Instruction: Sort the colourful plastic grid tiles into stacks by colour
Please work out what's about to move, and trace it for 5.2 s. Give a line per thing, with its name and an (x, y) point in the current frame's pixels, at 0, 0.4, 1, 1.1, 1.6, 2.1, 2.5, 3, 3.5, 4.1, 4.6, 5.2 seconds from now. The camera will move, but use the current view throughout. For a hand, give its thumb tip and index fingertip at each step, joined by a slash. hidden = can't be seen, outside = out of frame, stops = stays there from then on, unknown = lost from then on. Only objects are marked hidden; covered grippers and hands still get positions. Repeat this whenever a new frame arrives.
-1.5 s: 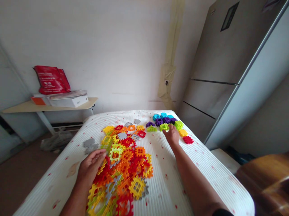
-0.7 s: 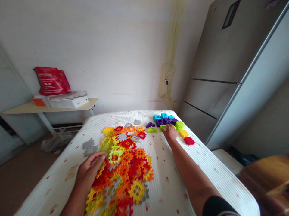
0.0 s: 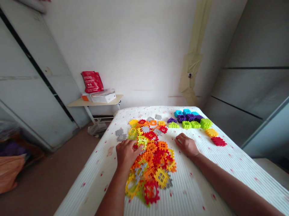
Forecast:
lime green open-frame tile: (142, 142) (143, 142) (146, 143) (147, 144) (151, 147) (149, 145) (149, 146) (180, 125) (187, 123) stops
lime green open-frame tile: hidden hidden hidden hidden hidden hidden hidden (143, 140) (143, 140) (143, 140) (143, 141) (148, 135)
left hand: (138, 146)/(138, 143) (138, 145)/(138, 143) (139, 148)/(143, 148) (139, 148)/(143, 148) (142, 145)/(145, 141) (146, 147)/(145, 149) (145, 146)/(143, 150) (138, 143)/(138, 146) (138, 143)/(138, 144) (135, 142)/(135, 143) (141, 139)/(140, 134) (145, 135)/(141, 129)
right hand: (176, 139)/(176, 142) (176, 140)/(175, 143) (163, 140)/(162, 144) (161, 139)/(160, 144) (154, 146)/(156, 142) (155, 146)/(153, 139) (149, 151)/(147, 139) (178, 129)/(178, 123) (187, 125)/(188, 120) (187, 125)/(186, 121) (176, 144)/(176, 148) (176, 143)/(176, 146)

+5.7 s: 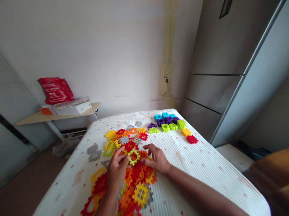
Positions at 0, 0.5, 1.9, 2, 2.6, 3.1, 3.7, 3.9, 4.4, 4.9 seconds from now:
lime green open-frame tile: (133, 157) (134, 161) (165, 127) stops
lime green four-pane window tile: (109, 146) (109, 146) (109, 146) (109, 146) hidden hidden (113, 143) (113, 149) (120, 159) (124, 168)
left hand: (130, 155)/(124, 147) (129, 156)/(121, 145) (109, 151)/(105, 146) (104, 151)/(101, 147) (113, 151)/(116, 137) (115, 149)/(118, 137) (111, 150)/(114, 140) (114, 154)/(117, 140) (115, 158)/(117, 150) (122, 177)/(124, 162)
right hand: (144, 159)/(144, 148) (137, 169)/(132, 154) (168, 129)/(165, 125) (167, 128)/(164, 125) (158, 151)/(158, 155) stops

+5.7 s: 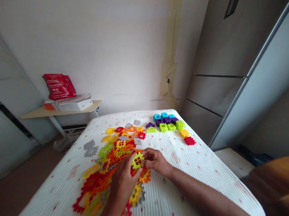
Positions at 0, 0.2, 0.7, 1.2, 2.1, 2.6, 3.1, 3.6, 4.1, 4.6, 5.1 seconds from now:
lime green four-pane window tile: (138, 160) (139, 159) (137, 158) (136, 157) (162, 133) (170, 125) stops
left hand: (137, 166)/(137, 154) (136, 166)/(137, 154) (133, 162)/(131, 155) (133, 161)/(129, 154) (127, 161)/(125, 156) stops

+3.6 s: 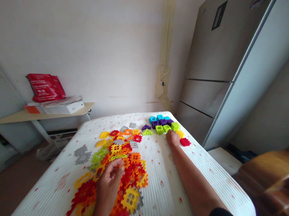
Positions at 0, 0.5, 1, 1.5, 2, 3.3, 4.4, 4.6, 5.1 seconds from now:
left hand: (124, 165)/(121, 160) (123, 166)/(120, 161) (124, 166)/(121, 161) (124, 166)/(121, 162) (124, 166)/(121, 162) (124, 166)/(121, 161) (119, 167)/(120, 160) (102, 148)/(106, 144) (99, 150)/(108, 132)
right hand: (169, 133)/(168, 134) (170, 133)/(169, 132) (178, 140)/(179, 135) (178, 139)/(179, 137) (176, 139)/(179, 137) (179, 134)/(182, 134) (176, 133)/(181, 131) (171, 134)/(173, 131) (157, 152)/(154, 153)

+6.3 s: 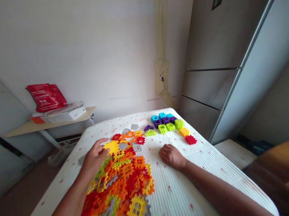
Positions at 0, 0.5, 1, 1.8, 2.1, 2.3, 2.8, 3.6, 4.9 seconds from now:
solid yellow tile: (112, 146) (144, 171) (143, 179) (171, 148) (170, 148) (180, 133) (185, 130) (182, 134) (182, 134)
solid yellow tile: (111, 149) (142, 174) (142, 183) (136, 180) (135, 179) (134, 179) (135, 178) (132, 177) (186, 126)
left hand: (110, 148)/(109, 140) (135, 177)/(139, 172) (132, 184)/(141, 179) (126, 182)/(134, 175) (125, 181)/(132, 174) (126, 180)/(131, 174) (126, 180)/(132, 173) (122, 183)/(130, 171) (129, 176)/(130, 169)
right hand: (160, 155)/(163, 159) (159, 154)/(158, 157) (150, 190)/(142, 170) (175, 149)/(171, 142) (170, 151)/(172, 145) (179, 137)/(182, 130) (185, 131)/(187, 129) (177, 133)/(176, 131) (184, 127)/(188, 125)

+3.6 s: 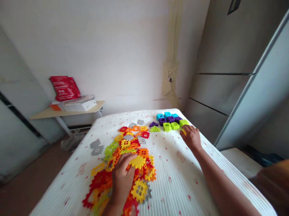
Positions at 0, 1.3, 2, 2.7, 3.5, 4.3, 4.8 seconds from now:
solid yellow tile: (138, 161) (190, 126) (187, 130) (181, 131) (188, 131) stops
red four-pane window tile: (123, 129) (123, 129) (123, 129) (123, 129) (123, 129) (107, 132) (122, 154)
yellow four-pane window tile: hidden hidden hidden hidden hidden (115, 137) (132, 157)
left hand: (129, 165)/(136, 157) (135, 161)/(137, 155) (135, 160)/(138, 156) (124, 154)/(128, 150) (122, 127)/(120, 126) (110, 137)/(106, 130) (128, 159)/(118, 149)
right hand: (181, 131)/(180, 129) (188, 127)/(192, 125) (186, 131)/(191, 130) (178, 130)/(180, 129) (157, 147)/(159, 151) (156, 147)/(157, 151) (133, 170)/(133, 152)

